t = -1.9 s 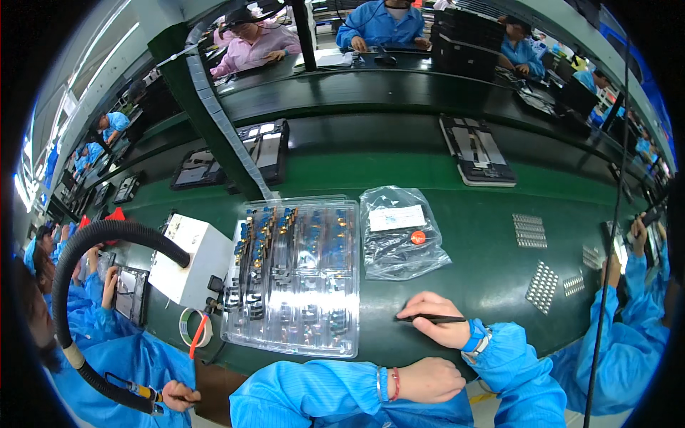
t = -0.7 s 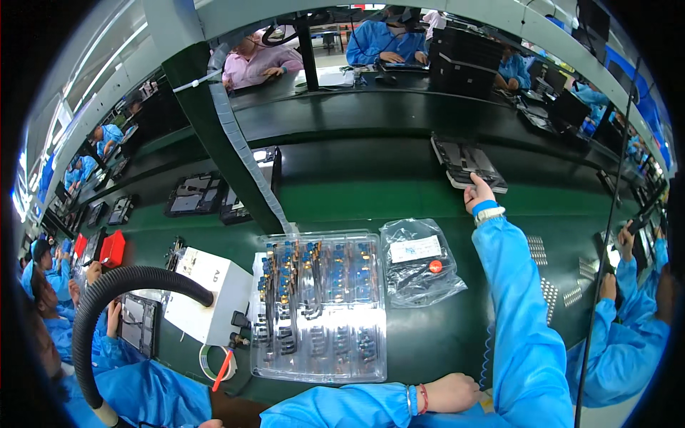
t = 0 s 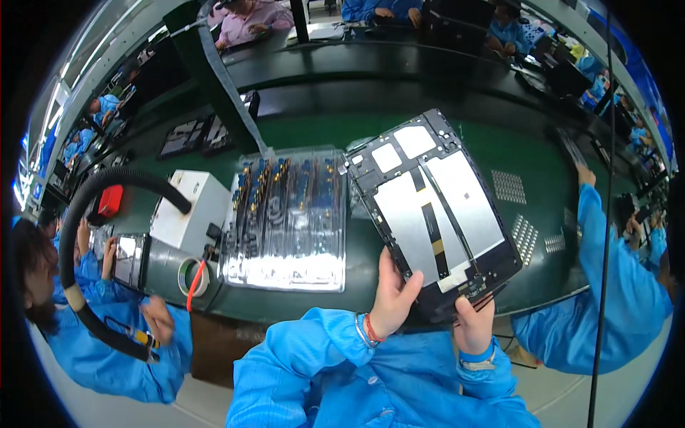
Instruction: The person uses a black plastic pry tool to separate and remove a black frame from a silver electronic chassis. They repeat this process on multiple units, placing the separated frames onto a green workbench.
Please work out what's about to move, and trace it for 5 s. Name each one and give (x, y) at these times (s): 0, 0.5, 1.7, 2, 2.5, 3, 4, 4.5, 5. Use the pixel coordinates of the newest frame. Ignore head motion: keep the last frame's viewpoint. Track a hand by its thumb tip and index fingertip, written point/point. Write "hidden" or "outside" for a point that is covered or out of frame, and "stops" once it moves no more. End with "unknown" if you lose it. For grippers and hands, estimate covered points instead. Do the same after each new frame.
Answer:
tablet chassis with silver back and black frame: (431, 210) (443, 278) (414, 268) stops
black tweezer-like pry tool: (490, 296) (501, 289) (488, 268) (476, 231) (414, 205) (412, 205) (413, 215) (473, 296) (248, 336)
black foam pad: (437, 307) (415, 348) hidden hidden hidden hidden hidden hidden hidden
left hand: (419, 274)/(403, 238) (381, 293)/(375, 251) (352, 322)/(343, 312) (410, 342)/(408, 336) (423, 370)/(422, 365) unknown
right hand: (464, 300)/(472, 274) (481, 292)/(473, 283) (484, 267)/(486, 255) (449, 218)/(436, 237) (396, 211)/(395, 199) (397, 210)/(395, 200) (397, 219)/(395, 208) (443, 301)/(441, 285) (231, 345)/(225, 342)

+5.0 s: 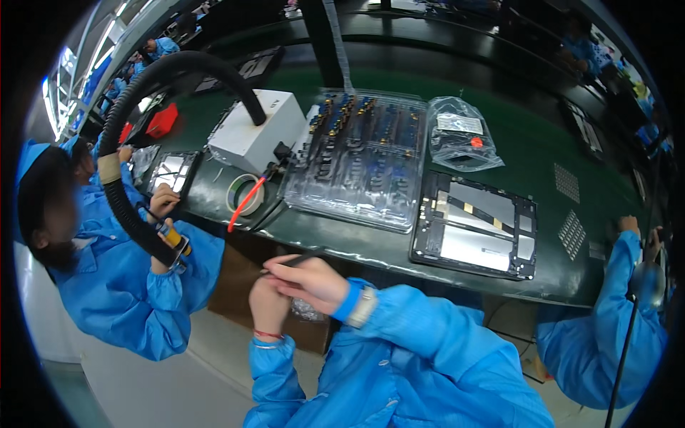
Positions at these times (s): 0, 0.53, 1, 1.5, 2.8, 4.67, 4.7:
black tweezer-like pry tool: (296, 261) (225, 271) (543, 227) (518, 189) (518, 198) (548, 313) (544, 322)
left hand: (289, 280)/(288, 278) (230, 283)/(228, 280) (388, 256)/(395, 246) (477, 203)/(480, 186) (479, 206)/(481, 183) (354, 109)/(349, 107) (354, 108)/(350, 106)
right hand: (276, 266)/(268, 265) (205, 278)/(206, 279) (508, 223)/(505, 206) (500, 191)/(497, 187) (500, 198)/(499, 189) (526, 290)/(522, 283) (520, 297)/(516, 291)

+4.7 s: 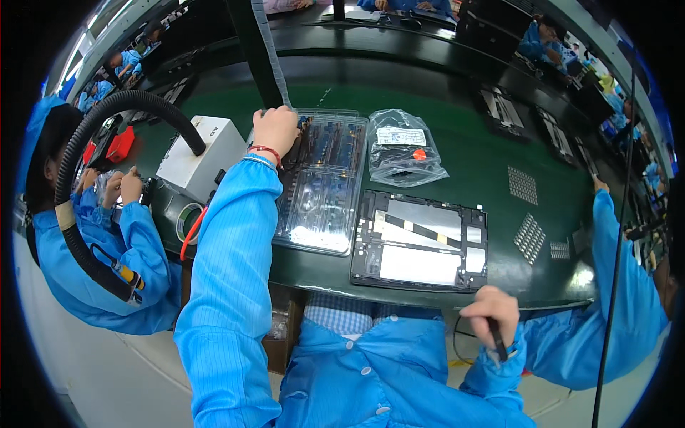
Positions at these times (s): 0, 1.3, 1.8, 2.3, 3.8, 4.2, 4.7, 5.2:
black tweezer-like pry tool: (497, 337) (431, 309) (411, 329) (397, 330) (443, 307) (427, 332) (457, 326) (467, 331)
thin black flex cable: hidden (430, 247) (379, 289) (357, 288) (404, 277) (403, 273) (424, 272) (423, 303)
left hand: (294, 127)/(290, 125) (402, 279)/(412, 267) (327, 268)/(337, 262) (223, 300)/(221, 297) (395, 279)/(398, 274) (391, 275)/(398, 266) (294, 180)/(296, 175) (281, 181)/(284, 178)
right hand: (469, 313)/(463, 308) (406, 289)/(411, 273) (391, 309)/(390, 295) (372, 316)/(369, 303) (404, 289)/(411, 277) (398, 289)/(406, 278) (425, 299)/(430, 292) (428, 306)/(437, 299)

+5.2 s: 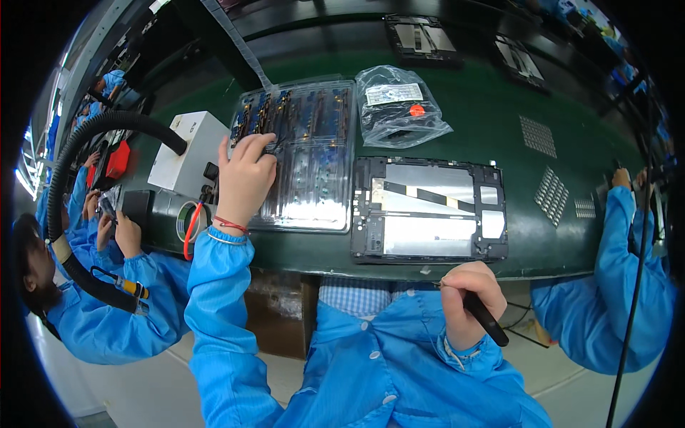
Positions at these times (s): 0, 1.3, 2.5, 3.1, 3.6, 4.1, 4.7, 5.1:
black tweezer-like pry tool: (483, 316) (453, 194) (526, 198) (522, 188) (528, 184) (513, 182) (503, 178) (509, 195)
thin black flex cable: (430, 284) (441, 173) (470, 177) (469, 178) (466, 180) (465, 178) (471, 179) (454, 179)
left hand: (267, 164)/(270, 161) (425, 177)/(414, 123) (422, 181)/(441, 157) (420, 186)/(435, 177) (421, 182)/(433, 173) (427, 181)/(434, 176) (440, 195)/(444, 186) (413, 231)/(431, 205)
right hand: (437, 287)/(445, 279) (447, 176)/(445, 167) (503, 190)/(503, 175) (496, 180)/(501, 168) (498, 174)/(501, 164) (494, 177)/(498, 168) (491, 174)/(497, 164) (505, 189)/(495, 166)

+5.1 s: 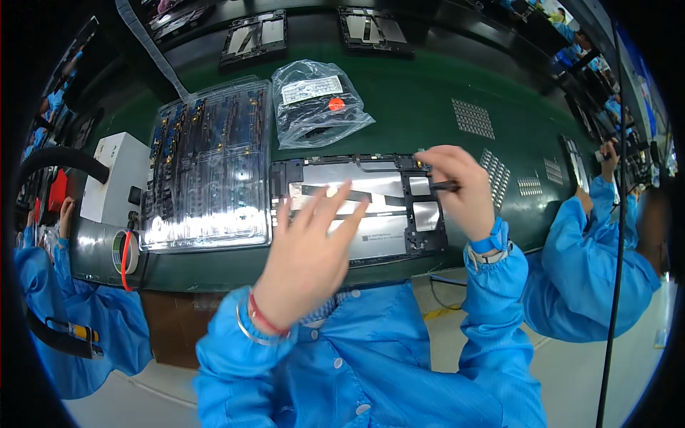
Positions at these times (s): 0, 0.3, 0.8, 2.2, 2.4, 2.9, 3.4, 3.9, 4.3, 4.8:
tablet chassis with silver back and black frame: (362, 209) (362, 209) (358, 209) (403, 229) (446, 232) (358, 213) (355, 216) (378, 225) (415, 53) (395, 49)
black tweezer-like pry tool: (443, 186) (379, 187) (390, 175) hidden hidden (383, 179) (390, 201) (490, 247) (487, 135) (469, 54)
thin black flex cable: (385, 169) (385, 169) (385, 169) (385, 169) (385, 169) (385, 169) (385, 169) (413, 185) hidden hidden
left hand: (336, 239)/(353, 208) (357, 312)/(373, 281) (333, 296)/(356, 271) (418, 300)/(464, 279) (429, 303)/(477, 284) (372, 255)/(377, 232) (271, 297)/(264, 275) (301, 297)/(288, 268) (401, 289)/(429, 275) (406, 315)/(430, 311)
right hand: (439, 179)/(424, 156) (391, 178)/(365, 156) (396, 174)/(368, 147) (448, 168)/(445, 128) (449, 164)/(441, 119) (395, 182)/(368, 158) (401, 194)/(385, 153) (468, 244)/(463, 221) (483, 81)/(477, 88) (451, 49)/(453, 60)

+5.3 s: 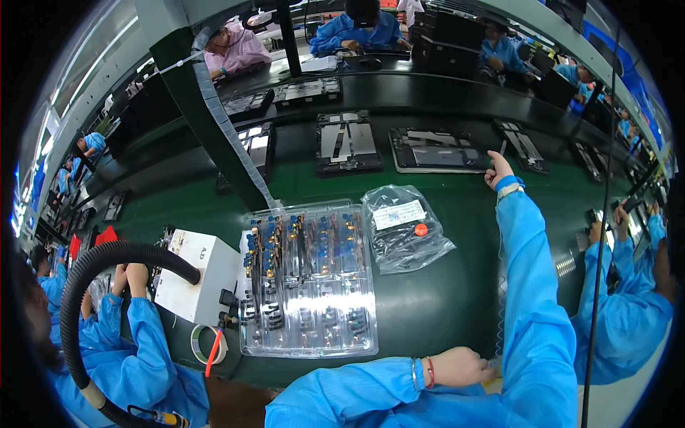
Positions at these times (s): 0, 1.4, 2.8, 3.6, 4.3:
tablet chassis with silver back and black frame: (439, 151) (416, 150) stops
black tweezer-like pry tool: (502, 148) (393, 307) (388, 314) stops
right hand: (489, 148)/(489, 156) (402, 309)/(395, 294) (398, 320)/(394, 309) unknown

